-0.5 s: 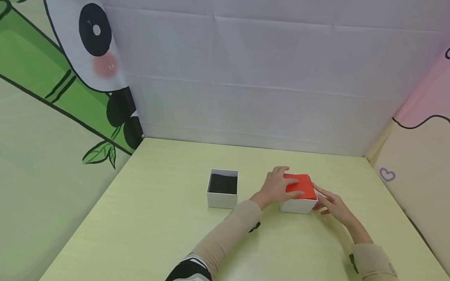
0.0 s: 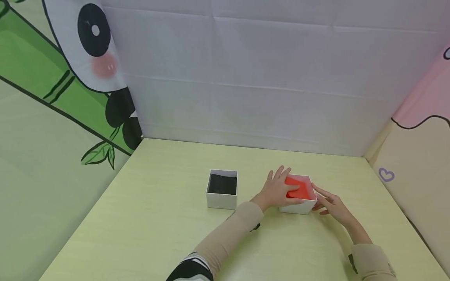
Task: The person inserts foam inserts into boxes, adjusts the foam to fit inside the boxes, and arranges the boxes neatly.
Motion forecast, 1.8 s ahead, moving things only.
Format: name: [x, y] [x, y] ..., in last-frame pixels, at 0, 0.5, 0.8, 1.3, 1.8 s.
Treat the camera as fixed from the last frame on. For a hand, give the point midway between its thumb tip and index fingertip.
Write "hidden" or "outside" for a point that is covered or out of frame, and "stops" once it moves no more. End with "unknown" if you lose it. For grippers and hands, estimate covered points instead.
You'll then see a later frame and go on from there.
left hand: [294, 192] [290, 198] [289, 199] [287, 203] unknown

